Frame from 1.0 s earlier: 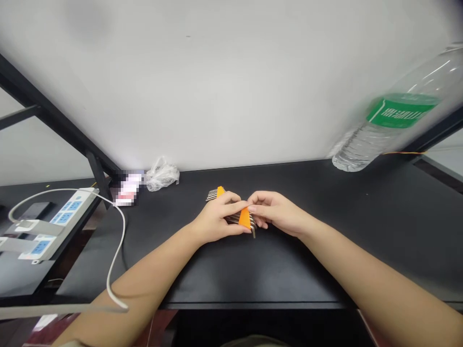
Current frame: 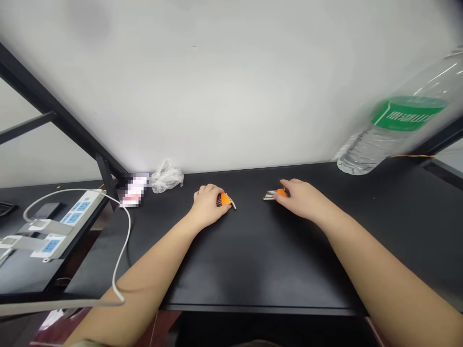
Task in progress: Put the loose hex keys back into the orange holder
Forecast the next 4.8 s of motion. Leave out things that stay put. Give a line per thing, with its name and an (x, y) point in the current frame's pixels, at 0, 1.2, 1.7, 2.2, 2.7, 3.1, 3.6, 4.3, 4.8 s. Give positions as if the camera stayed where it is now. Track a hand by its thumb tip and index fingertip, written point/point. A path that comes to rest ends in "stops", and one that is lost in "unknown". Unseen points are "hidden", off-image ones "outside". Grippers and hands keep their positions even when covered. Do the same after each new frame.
orange hex key holder: (226, 200) (245, 212) (247, 213) (234, 208) (234, 207) (232, 208) (234, 204) (231, 198) (232, 203)
bunch of silver hex keys: (231, 203) (252, 215) (255, 212) (263, 219) (266, 223) (266, 219) (260, 221) (251, 209) (250, 206)
left hand: (230, 205)/(226, 195) (251, 225)/(246, 208) (253, 226)/(245, 210) (239, 213)/(235, 215) (238, 211)/(236, 211) (238, 213)/(236, 212) (237, 211)/(237, 200) (232, 206)/(238, 188) (237, 214)/(238, 191)
right hand: (276, 195)/(280, 190) (248, 200)/(249, 213) (249, 196)/(254, 210) (257, 198)/(272, 209) (254, 205)/(265, 210) (274, 199)/(262, 193) (268, 214)/(251, 211) (265, 212)/(261, 214) (264, 207)/(263, 211)

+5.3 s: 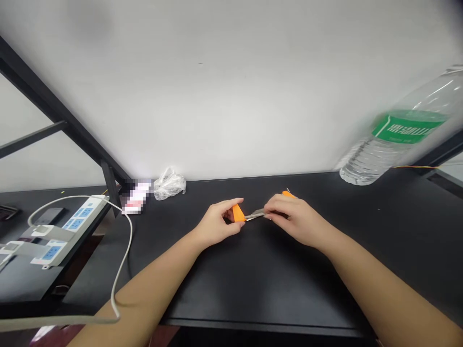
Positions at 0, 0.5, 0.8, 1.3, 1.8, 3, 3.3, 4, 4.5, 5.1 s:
orange hex key holder: (238, 214) (240, 215) (240, 216) (248, 226) (248, 223) (241, 215) stops
left hand: (244, 225)/(245, 201) (245, 228)/(247, 204) (245, 227)/(247, 204) (252, 236)/(257, 212) (249, 235)/(252, 214) (245, 227)/(246, 213) (245, 226)/(245, 214) (248, 231)/(248, 214) (249, 231)/(248, 217) (247, 229)/(248, 209)
right hand: (271, 214)/(268, 218) (272, 214)/(267, 218) (274, 215)/(267, 219) (254, 232)/(252, 230) (255, 226)/(253, 229) (269, 217)/(268, 222) (269, 215)/(267, 220) (268, 219)/(265, 225) (264, 223)/(254, 219) (272, 223)/(271, 225)

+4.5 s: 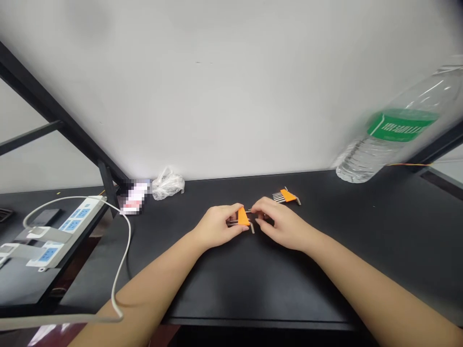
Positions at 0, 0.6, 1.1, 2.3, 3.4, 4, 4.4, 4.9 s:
left hand: (247, 229)/(246, 216) (245, 228)/(246, 207) (247, 228)/(248, 208) (247, 230)/(249, 211) (248, 230)/(250, 209) (251, 230)/(252, 211) (248, 225)/(248, 205) (247, 224)/(249, 205)
right hand: (262, 221)/(252, 218) (270, 221)/(269, 223) (264, 216)/(258, 220) (269, 212)/(262, 209) (263, 218)/(256, 223) (261, 220)/(255, 224) (258, 221)/(256, 225) (266, 210)/(272, 213)

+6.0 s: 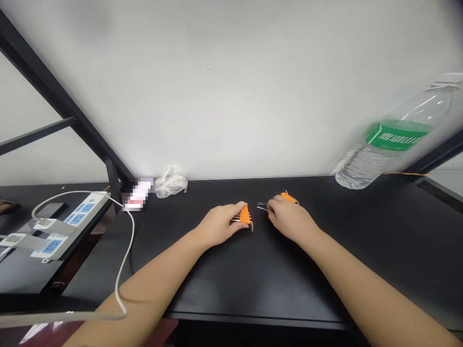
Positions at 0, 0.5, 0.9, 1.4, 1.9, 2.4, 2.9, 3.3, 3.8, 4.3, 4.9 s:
left hand: (248, 226)/(250, 207) (248, 225)/(251, 207) (249, 226)/(251, 208) (254, 234)/(252, 219) (250, 229)/(252, 210) (250, 230)/(252, 212) (251, 231)/(253, 213) (249, 227)/(253, 210) (248, 225)/(252, 210) (251, 228)/(255, 217) (249, 226)/(252, 209)
right hand: (273, 211)/(273, 215) (266, 218)/(264, 221) (265, 215)/(262, 219) (264, 224)/(256, 221) (273, 205)/(268, 203) (269, 213)/(270, 219) (270, 215)/(268, 221) (273, 224)/(273, 228) (266, 216)/(262, 220) (262, 216)/(255, 217) (274, 218)/(273, 220)

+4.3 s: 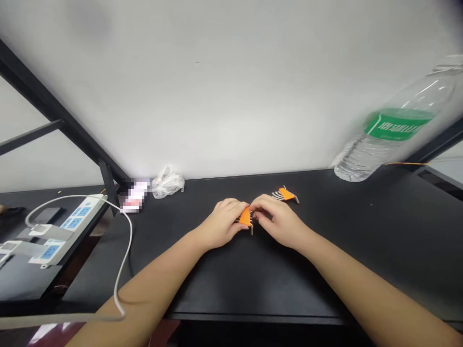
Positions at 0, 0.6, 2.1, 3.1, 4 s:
left hand: (248, 227)/(251, 215) (246, 225)/(248, 207) (250, 231)/(251, 211) (254, 236)/(256, 218) (249, 228)/(251, 208)
right hand: (259, 214)/(252, 215) (271, 215)/(271, 217) (268, 220)/(269, 224) (261, 216)/(256, 221) (271, 195)/(275, 201)

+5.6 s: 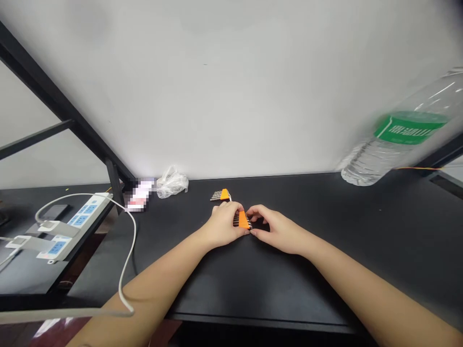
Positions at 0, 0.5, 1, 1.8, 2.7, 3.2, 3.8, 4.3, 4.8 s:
bunch of silver hex keys: (237, 220) (253, 217) (258, 213) hidden (278, 226) (279, 230) (274, 235) (269, 226) (259, 223)
left hand: (250, 232)/(244, 217) (257, 230)/(250, 217) (256, 230)/(250, 217) (245, 223)/(240, 210) (246, 226)/(241, 212) (246, 226)/(242, 212) (246, 226)/(242, 213) (247, 226)/(243, 212) (249, 229)/(246, 215)
right hand: (254, 231)/(249, 219) (254, 225)/(254, 213) (260, 201)/(262, 206) unknown

